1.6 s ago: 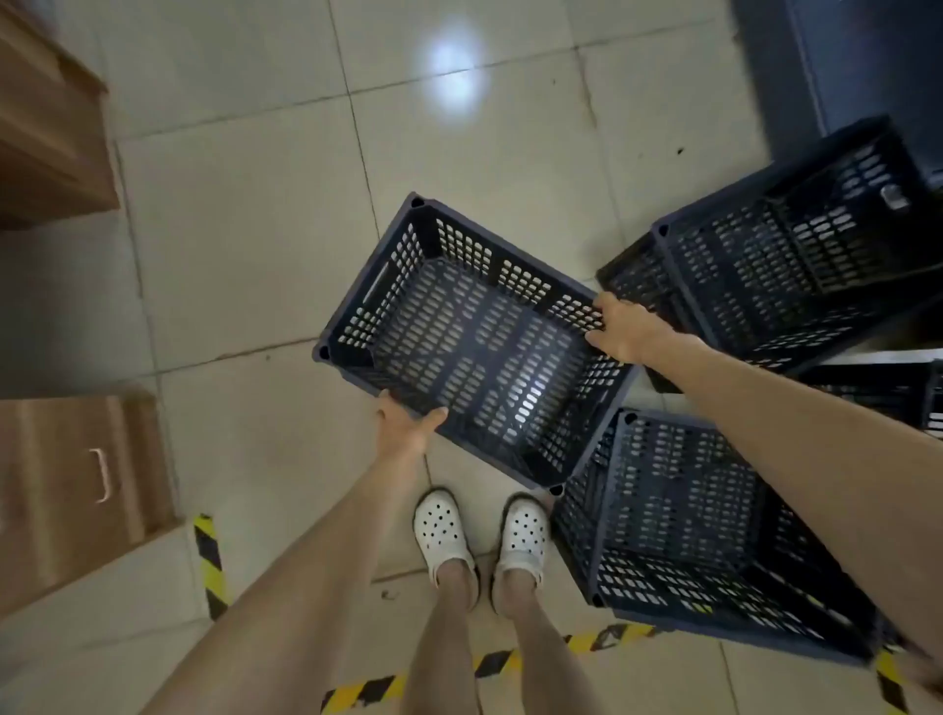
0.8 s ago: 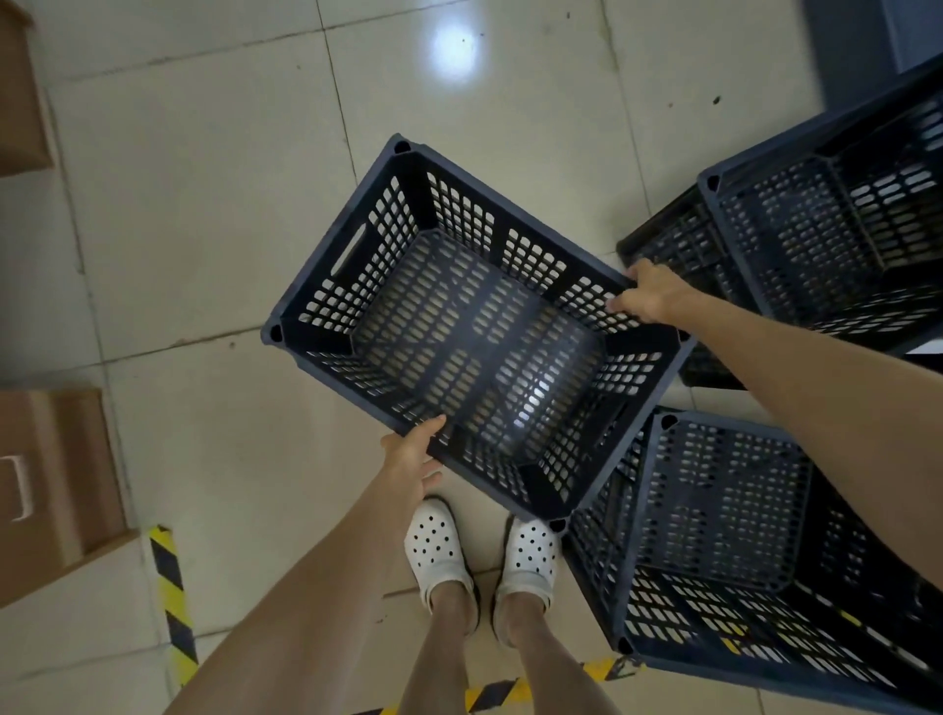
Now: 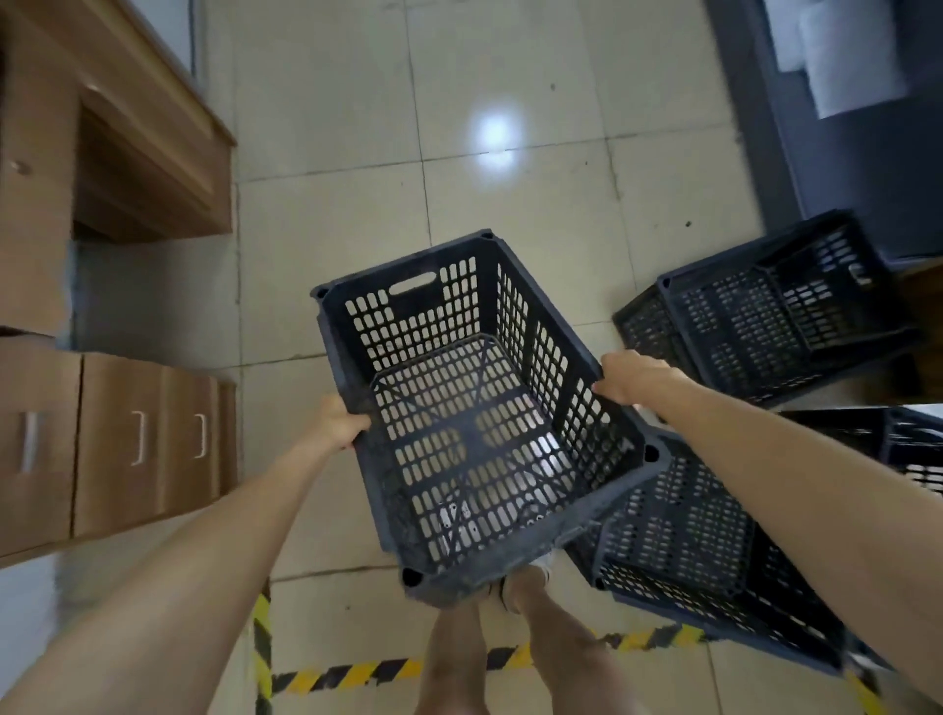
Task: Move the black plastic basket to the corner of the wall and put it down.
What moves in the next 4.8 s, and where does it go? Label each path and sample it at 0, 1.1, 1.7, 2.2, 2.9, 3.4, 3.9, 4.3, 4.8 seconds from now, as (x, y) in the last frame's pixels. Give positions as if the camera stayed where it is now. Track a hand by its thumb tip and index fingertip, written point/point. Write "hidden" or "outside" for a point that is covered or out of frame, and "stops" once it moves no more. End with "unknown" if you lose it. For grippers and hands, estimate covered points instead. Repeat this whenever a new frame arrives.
black plastic basket: (479, 420) (417, 606) outside outside outside (105, 711) (154, 676) (174, 666) (144, 690)
left hand: (365, 425)/(366, 420) outside outside outside outside outside outside outside outside
right hand: (597, 385)/(612, 380) (509, 679)/(523, 636) outside outside outside outside (61, 712)/(59, 695) (89, 689)/(87, 676) outside

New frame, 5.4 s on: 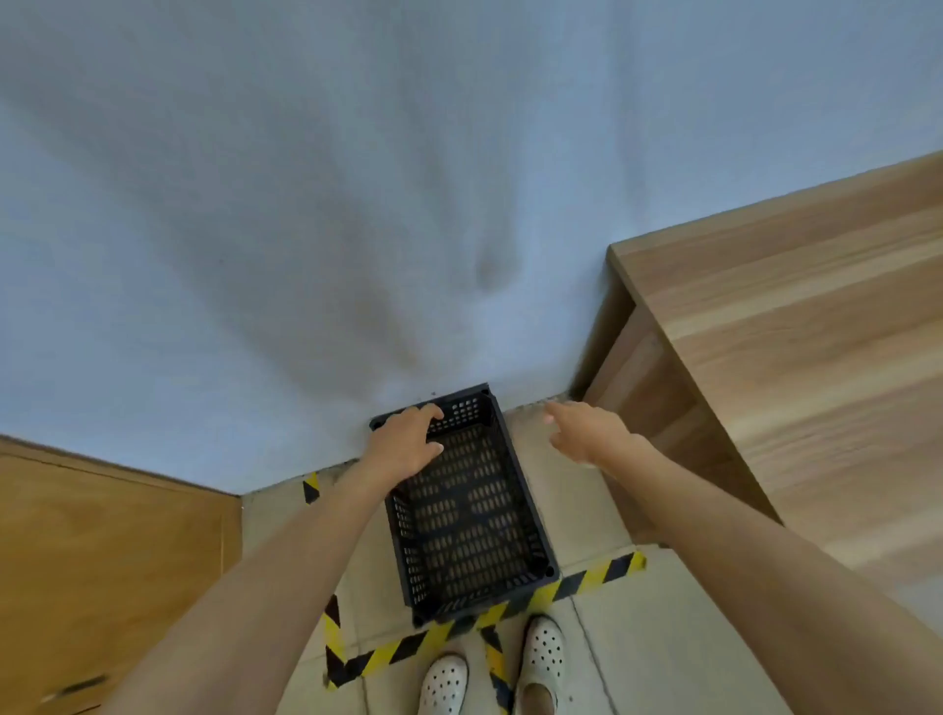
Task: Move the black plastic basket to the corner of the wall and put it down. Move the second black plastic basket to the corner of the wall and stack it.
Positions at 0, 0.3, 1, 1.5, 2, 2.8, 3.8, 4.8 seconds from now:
left hand: (441, 442)/(441, 411) (464, 410)/(477, 375) (655, 540)/(704, 501) outside unknown
right hand: (555, 426)/(545, 412) (579, 427)/(576, 405) outside/(830, 670) unknown

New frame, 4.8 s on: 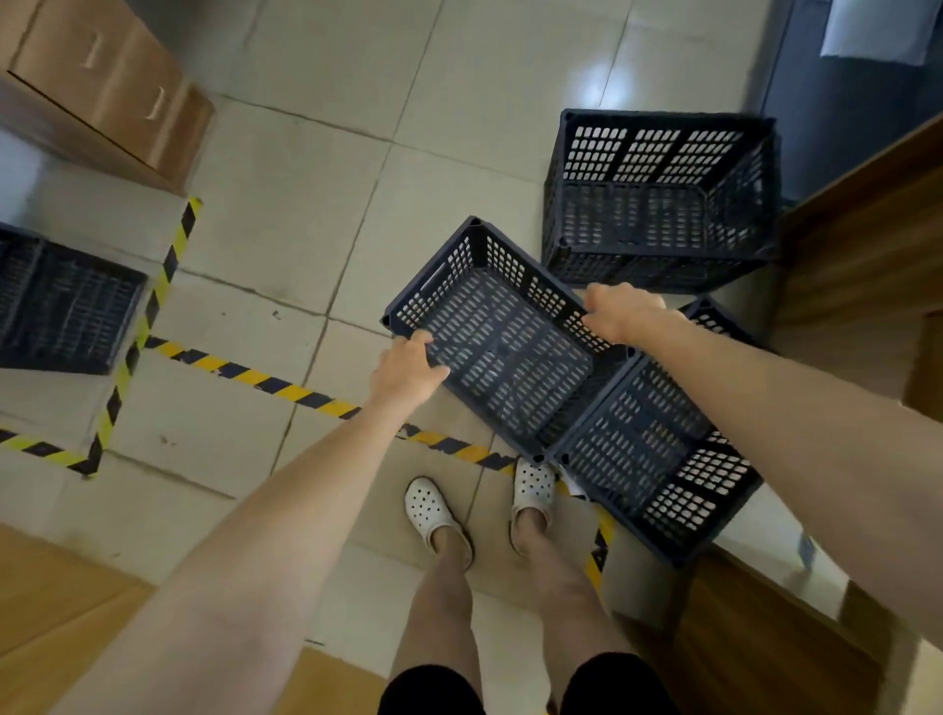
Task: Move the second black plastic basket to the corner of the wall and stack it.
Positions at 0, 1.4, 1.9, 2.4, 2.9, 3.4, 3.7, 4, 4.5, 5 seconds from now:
black plastic basket: (508, 342) (499, 338) (466, 365) (343, 385) (147, 472) outside outside outside outside outside
left hand: (446, 364)/(431, 339) (459, 369)/(446, 383) (383, 360)/(373, 377) (194, 400)/(176, 415) outside outside outside outside outside outside
right hand: (585, 316)/(592, 307) (567, 309)/(586, 304) (532, 307)/(556, 297) (419, 319)/(459, 310) (222, 379)/(266, 367) (29, 313)/(85, 311) outside outside outside outside

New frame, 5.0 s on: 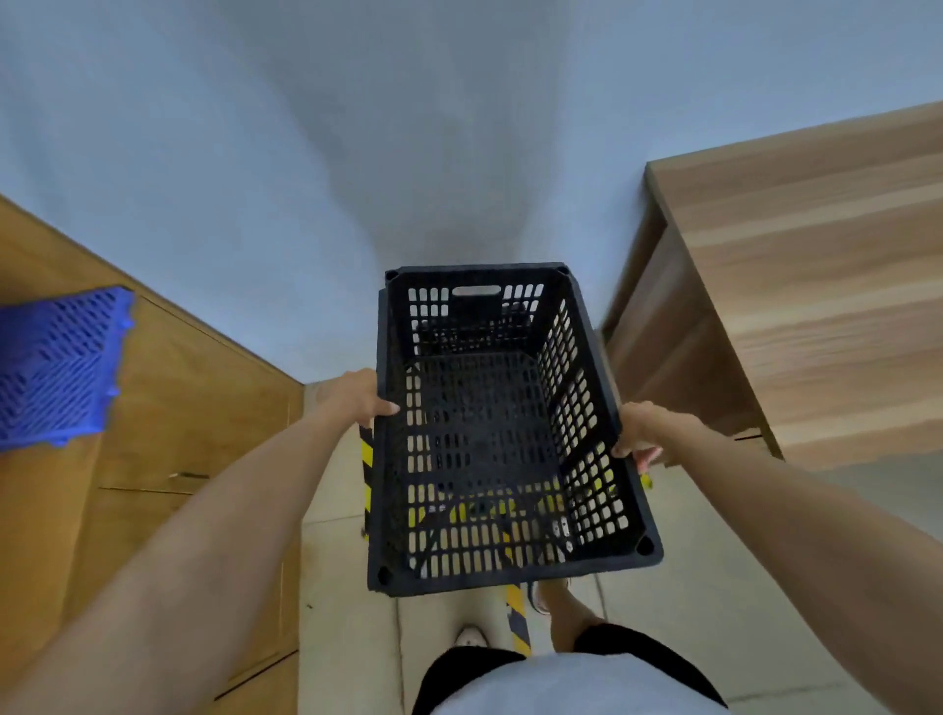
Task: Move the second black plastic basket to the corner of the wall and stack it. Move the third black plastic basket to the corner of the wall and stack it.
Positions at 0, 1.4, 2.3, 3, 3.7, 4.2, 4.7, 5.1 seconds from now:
black plastic basket: (498, 431) (480, 372) (498, 387) (498, 387) hidden hidden hidden hidden
left hand: (397, 406)/(372, 403) (400, 375)/(388, 363) (458, 267)/(466, 244) (721, 248)/(758, 225) outside unknown
right hand: (619, 454)/(621, 438) (555, 385)/(568, 368) (536, 265)/(540, 256) (850, 338)/(866, 313) outside unknown

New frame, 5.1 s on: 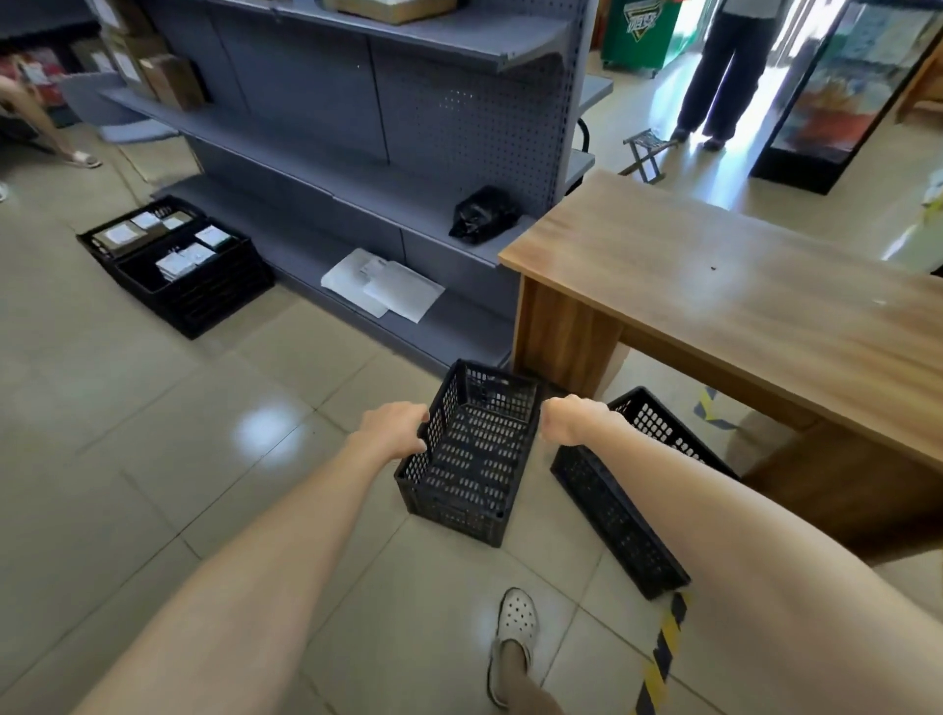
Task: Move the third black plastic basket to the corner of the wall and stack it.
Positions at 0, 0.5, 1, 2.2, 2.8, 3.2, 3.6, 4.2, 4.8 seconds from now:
black plastic basket: (471, 451) (471, 451) (471, 451) (476, 437) (458, 437) (417, 419) (375, 374) (352, 356) (340, 436)
left hand: (424, 442)/(426, 417) (443, 350)/(441, 334) (426, 328)/(427, 316) (444, 426)/(427, 417) (419, 406)/(406, 409) (368, 375)/(347, 382) (302, 339)/(280, 343) (246, 321)/(228, 331) (221, 462)/(204, 484)
right hand: (540, 428)/(547, 420) (543, 346)/(549, 350) (518, 331)/(524, 337) (516, 444)/(532, 450) (503, 429)/(516, 445) (471, 388)/(480, 404) (434, 322)/(447, 332) (409, 280)/(422, 282) (363, 327)/(370, 321)

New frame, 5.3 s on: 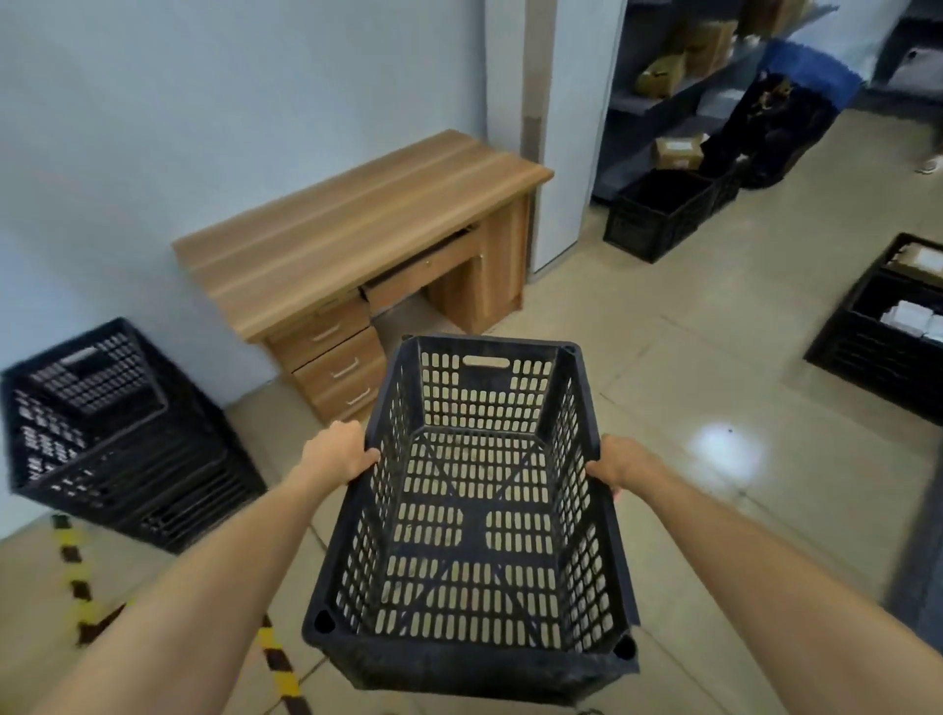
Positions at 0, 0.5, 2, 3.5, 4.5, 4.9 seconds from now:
black plastic basket: (476, 516) (212, 590) outside outside outside outside
left hand: (378, 449)/(361, 452) (75, 557)/(46, 575) outside outside outside outside
right hand: (586, 465)/(599, 464) (324, 478)/(327, 479) (57, 313)/(69, 310) (40, 291)/(56, 291) (15, 265)/(28, 257) (13, 231)/(27, 225)

